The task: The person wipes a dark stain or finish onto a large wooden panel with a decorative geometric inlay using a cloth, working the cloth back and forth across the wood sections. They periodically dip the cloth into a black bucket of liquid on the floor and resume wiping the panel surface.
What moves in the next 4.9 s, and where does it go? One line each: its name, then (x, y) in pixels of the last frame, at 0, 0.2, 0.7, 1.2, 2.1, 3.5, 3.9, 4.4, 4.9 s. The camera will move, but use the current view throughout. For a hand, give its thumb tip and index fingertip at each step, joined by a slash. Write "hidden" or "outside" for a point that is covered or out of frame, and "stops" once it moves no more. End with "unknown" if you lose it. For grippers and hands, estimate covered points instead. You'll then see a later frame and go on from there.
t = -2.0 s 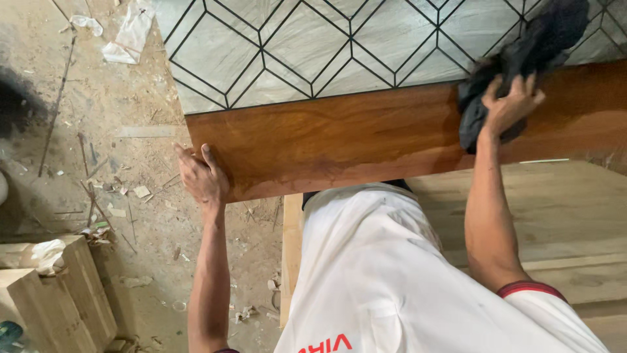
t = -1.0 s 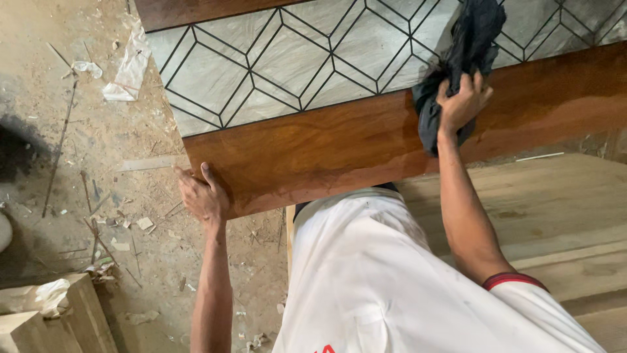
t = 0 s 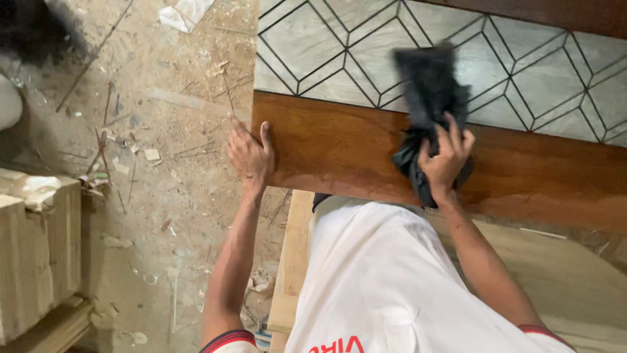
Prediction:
black wiping cloth: (433, 118) (371, 117) (390, 33) outside (507, 56) (613, 136) (475, 135) (605, 144) (591, 134)
left hand: (265, 125)/(228, 116) (266, 126)/(231, 116) (266, 125)/(227, 114) (251, 120)/(221, 112) (339, 155)/(311, 151) (350, 155)/(324, 153) (347, 154)/(322, 151) (337, 148)/(313, 145) (346, 118)/(327, 121)
right hand: (422, 135)/(428, 121) (368, 149)/(368, 132) (380, 23)/outside (336, 5)/outside (503, 72)/(513, 52) (589, 151)/(604, 142) (471, 163)/(474, 144) (593, 162)/(606, 154) (582, 150)/(590, 141)

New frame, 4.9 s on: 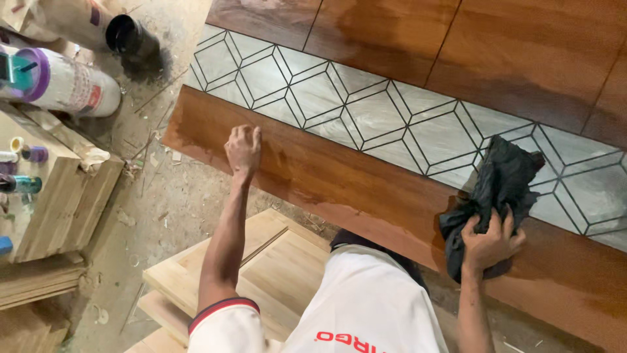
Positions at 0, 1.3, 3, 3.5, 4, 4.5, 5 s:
black wiping cloth: (490, 204) outside (453, 192) (595, 239) (620, 167) (452, 141) hidden
left hand: (259, 129)/(251, 131) (392, 246)/(385, 234) unknown
right hand: (481, 218)/(491, 211) outside (448, 209)/(458, 197) (584, 226)/(601, 225) (530, 176)/(541, 159) (451, 151)/(454, 136) (521, 164)/(534, 150)

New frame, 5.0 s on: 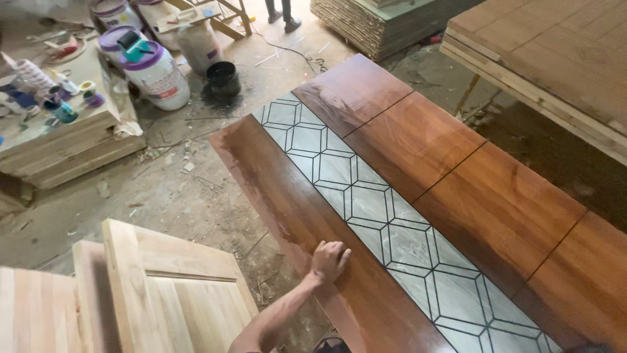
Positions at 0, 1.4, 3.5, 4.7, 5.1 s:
left hand: (350, 249)/(343, 252) (402, 321)/(396, 306) outside outside outside
right hand: (473, 322)/(486, 314) outside unknown

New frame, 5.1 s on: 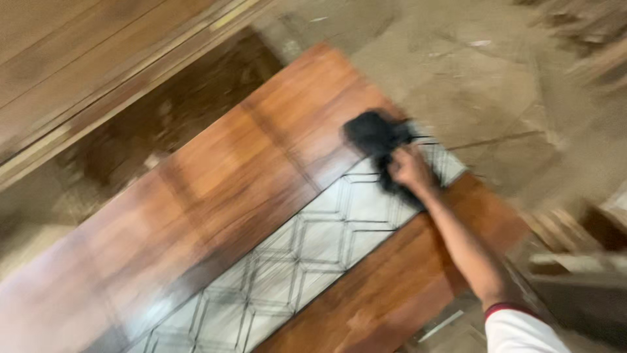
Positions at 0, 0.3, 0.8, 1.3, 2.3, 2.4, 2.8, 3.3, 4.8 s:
black wiping cloth: (387, 152) (411, 152) (362, 199) (241, 341) outside outside outside outside outside
left hand: (259, 339)/(242, 342) outside outside outside outside outside outside outside outside
right hand: (391, 162)/(395, 157) (399, 151)/(411, 147) (349, 206)/(356, 198) (250, 350)/(242, 339) outside outside outside outside outside

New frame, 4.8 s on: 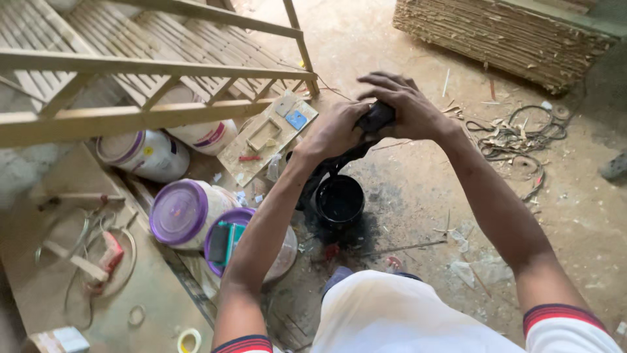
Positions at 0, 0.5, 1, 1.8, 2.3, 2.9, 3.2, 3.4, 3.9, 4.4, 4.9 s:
black wiping cloth: (361, 132) (333, 100) (363, 137) (364, 208) (353, 200) (351, 218) (354, 217) (361, 211) (352, 217) (357, 217) (348, 217)
left hand: (356, 127)/(364, 114) (303, 87)/(309, 71) (346, 124)/(362, 107) (354, 215)/(355, 201) (358, 228)/(358, 213) (346, 227)/(345, 225) (345, 210)/(346, 215) (355, 202)/(358, 207) (344, 218)/(346, 222) (351, 202)/(354, 207) (340, 221)/(344, 226)
right hand: (377, 134)/(365, 89) (371, 94)/(366, 81) (371, 142)/(373, 120) (372, 220)/(374, 214) (356, 211)/(360, 209) (342, 219)/(346, 215) (352, 220)/(353, 211) (359, 216)/(360, 206) (344, 221)/(348, 218) (362, 219)/(364, 210) (346, 221)/(348, 215)

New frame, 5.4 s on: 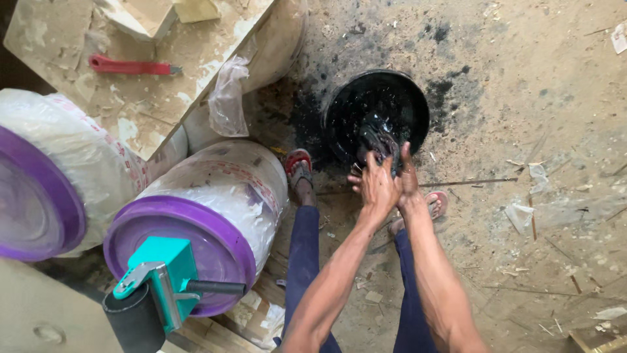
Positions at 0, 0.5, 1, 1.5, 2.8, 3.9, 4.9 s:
black wiping cloth: (380, 142) (409, 190) (398, 171) (394, 146) (381, 173) (429, 151) outside
left hand: (396, 176)/(389, 157) (427, 226)/(430, 214) (392, 131)/(390, 131) (407, 124)/(380, 95) (386, 128)/(380, 126) (422, 94)/(414, 88) unknown
right hand: (407, 151)/(372, 155) (447, 214)/(424, 188) (405, 194)/(401, 203) (386, 175)/(403, 158) (379, 198)/(385, 190) (447, 172)/(473, 146) outside

